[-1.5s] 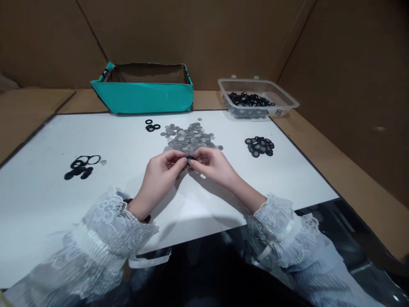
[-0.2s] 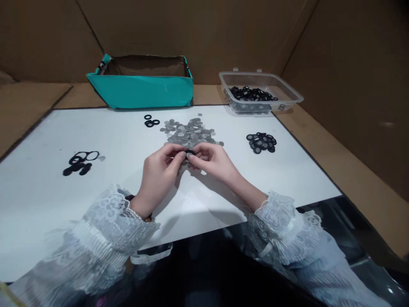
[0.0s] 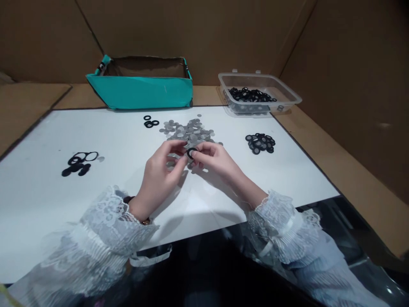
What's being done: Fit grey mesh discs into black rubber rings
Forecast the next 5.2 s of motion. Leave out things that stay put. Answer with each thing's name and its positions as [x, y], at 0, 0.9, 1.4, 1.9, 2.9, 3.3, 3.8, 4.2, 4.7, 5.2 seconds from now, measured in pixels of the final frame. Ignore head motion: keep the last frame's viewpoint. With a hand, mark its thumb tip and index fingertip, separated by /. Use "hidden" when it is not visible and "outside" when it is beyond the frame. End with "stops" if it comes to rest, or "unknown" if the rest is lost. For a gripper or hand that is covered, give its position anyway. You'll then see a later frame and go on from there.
black rubber ring with mesh disc: [192, 153] [191, 160] [193, 159] [240, 135] hidden hidden hidden hidden hidden hidden
black rubber ring: [148, 125] [148, 125] [148, 125] [146, 124] [143, 123] [142, 113] [165, 122] [172, 128] [182, 132] [192, 142]
left hand: [188, 157]/[187, 145] [190, 165]/[194, 156] [192, 165]/[194, 154] [146, 132]/[150, 125] [151, 122]/[148, 121] [145, 119]/[140, 118] [168, 125]/[166, 117] [177, 132]/[174, 124] [183, 136]/[184, 124] [189, 142]/[193, 137]
right hand: [187, 153]/[193, 158] [189, 162]/[195, 166] [191, 162]/[197, 166] [238, 136]/[241, 134] [169, 191]/[169, 188] [181, 227]/[177, 215] [187, 180]/[185, 178] [198, 228]/[196, 210] [219, 213]/[208, 213] [193, 148]/[194, 142]

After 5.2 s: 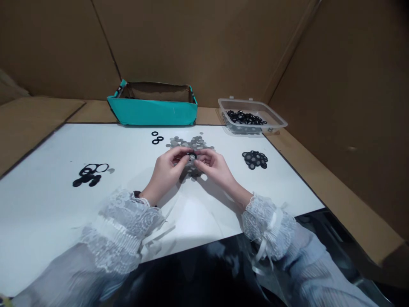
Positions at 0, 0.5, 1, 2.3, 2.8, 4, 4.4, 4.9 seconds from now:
black rubber ring: [192, 156] [195, 159] [196, 162] [192, 165] [193, 163] [190, 164] [192, 170] [189, 162]
grey mesh disc: [193, 159] [195, 160] [196, 164] [192, 166] [192, 164] [190, 165] [192, 170] [189, 163]
left hand: [190, 156]/[194, 152] [193, 161]/[196, 158] [194, 163]/[193, 168] [192, 168]/[190, 171] [192, 166]/[188, 171] [193, 165]/[186, 170] [192, 170]/[189, 173] [191, 163]/[185, 168]
right hand: [193, 161]/[194, 156] [193, 163]/[196, 164] [195, 163]/[197, 167] [192, 163]/[198, 174] [194, 161]/[197, 173] [193, 163]/[196, 170] [191, 166]/[196, 177] [190, 164]/[194, 167]

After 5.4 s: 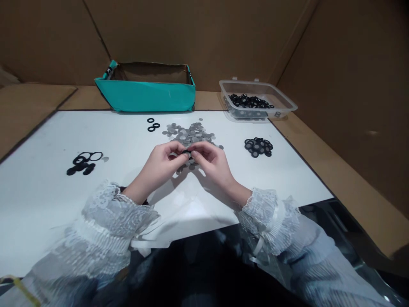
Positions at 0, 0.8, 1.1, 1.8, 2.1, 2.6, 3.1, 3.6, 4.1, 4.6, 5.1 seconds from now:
black rubber ring: [187, 154] [186, 152] [184, 152] [187, 156] [190, 158] [190, 160] [194, 160] [198, 159] [264, 140] hidden hidden
black rubber ring: [156, 125] [156, 125] [156, 125] [156, 125] [156, 125] [156, 125] [156, 125] [156, 125] [152, 122] [162, 128] [175, 143]
grey mesh disc: [187, 155] [186, 154] [184, 153] [187, 157] [190, 159] [190, 160] [195, 160] [198, 159] [264, 140] hidden hidden
left hand: [191, 156]/[187, 159] [188, 153]/[186, 155] [187, 151]/[186, 155] [190, 157]/[188, 163] [193, 160]/[193, 165] [195, 159]/[193, 167] [198, 161]/[200, 166] [192, 153]/[190, 159] [155, 124]/[150, 131] [162, 124]/[161, 127] [179, 143]/[178, 139]
right hand: [191, 152]/[188, 152] [191, 154]/[193, 150] [186, 156]/[185, 148] [190, 157]/[184, 153] [189, 162]/[184, 157] [190, 165]/[189, 156] [191, 167]/[188, 159] [199, 160]/[193, 156] [262, 140]/[261, 139] [241, 136]/[236, 134] [198, 151]/[194, 151]

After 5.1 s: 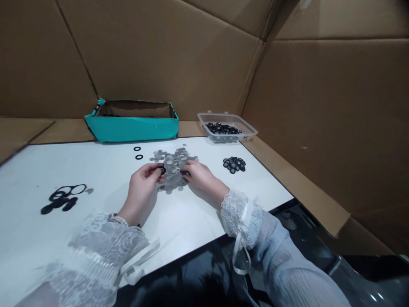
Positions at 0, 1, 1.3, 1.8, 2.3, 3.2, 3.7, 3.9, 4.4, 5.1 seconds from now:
black rubber ring: [162, 170] [168, 173] [172, 176] [176, 178] [174, 174] [175, 178] [175, 176] [175, 179] [175, 177] [176, 181]
grey mesh disc: hidden [186, 165] [176, 178] [176, 179] [174, 176] [175, 179] [175, 178] [175, 180] [175, 179] [176, 182]
left hand: [165, 169]/[165, 166] [171, 172]/[168, 170] [173, 174]/[173, 172] [176, 178]/[178, 178] [173, 174]/[174, 176] [174, 176]/[177, 177] [172, 176]/[172, 178] [172, 177]/[175, 177] [171, 176]/[172, 178] [176, 180]/[176, 182]
right hand: [184, 175]/[180, 175] [186, 166]/[184, 168] [176, 179]/[174, 174] [175, 182]/[180, 184] [173, 176]/[178, 178] [172, 181]/[178, 183] [174, 177]/[178, 180] [172, 182]/[177, 184] [173, 178]/[178, 179] [176, 185]/[178, 189]

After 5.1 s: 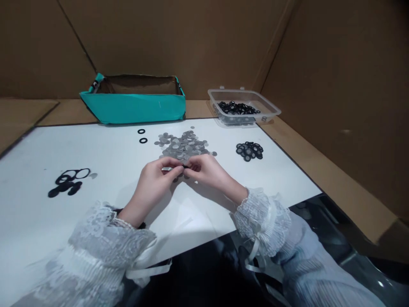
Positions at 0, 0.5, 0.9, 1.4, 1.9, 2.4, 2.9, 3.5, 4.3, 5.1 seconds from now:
black rubber ring: [184, 168] [184, 162] [182, 162] [183, 164] [182, 161] [178, 164] [178, 164] [177, 164] [174, 163] [179, 164]
grey mesh disc: [184, 169] [183, 164] [182, 164] [183, 166] [182, 162] [178, 165] [178, 166] [177, 166] [174, 165] [179, 165]
left hand: [184, 167]/[184, 168] [181, 163]/[180, 161] [180, 163]/[180, 162] [183, 165]/[181, 168] [181, 163]/[179, 165] [176, 165]/[176, 170] [177, 164]/[176, 169] [178, 165]/[177, 168] [180, 163]/[178, 167] [185, 166]/[183, 172]
right hand: [184, 172]/[186, 176] [179, 166]/[184, 167] [178, 166]/[182, 166] [182, 167]/[187, 170] [178, 164]/[184, 162] [178, 167]/[181, 171] [179, 167]/[182, 169] [180, 167]/[183, 171] [179, 166]/[177, 161] [182, 168]/[178, 161]

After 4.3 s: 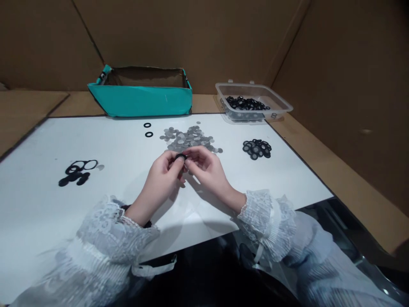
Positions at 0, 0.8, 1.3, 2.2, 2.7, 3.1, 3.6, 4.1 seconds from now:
black rubber ring: [180, 158] [185, 159] [187, 162] [189, 167] hidden hidden hidden hidden
black rubber ring: [149, 134] [149, 134] [149, 134] [149, 134] [149, 134] [145, 134] [164, 135] [207, 137]
left hand: [187, 158]/[184, 162] [191, 161]/[190, 167] [193, 165]/[192, 167] [194, 173]/[194, 171] [201, 168]/[199, 167] [144, 131]/[143, 129] [165, 136]/[163, 135] [176, 140]/[178, 140]
right hand: [185, 161]/[184, 156] [189, 163]/[184, 156] [189, 164]/[183, 161] [191, 167]/[183, 169] [196, 159]/[184, 160] [267, 141]/[260, 141] [224, 141]/[221, 140] [207, 134]/[208, 139]

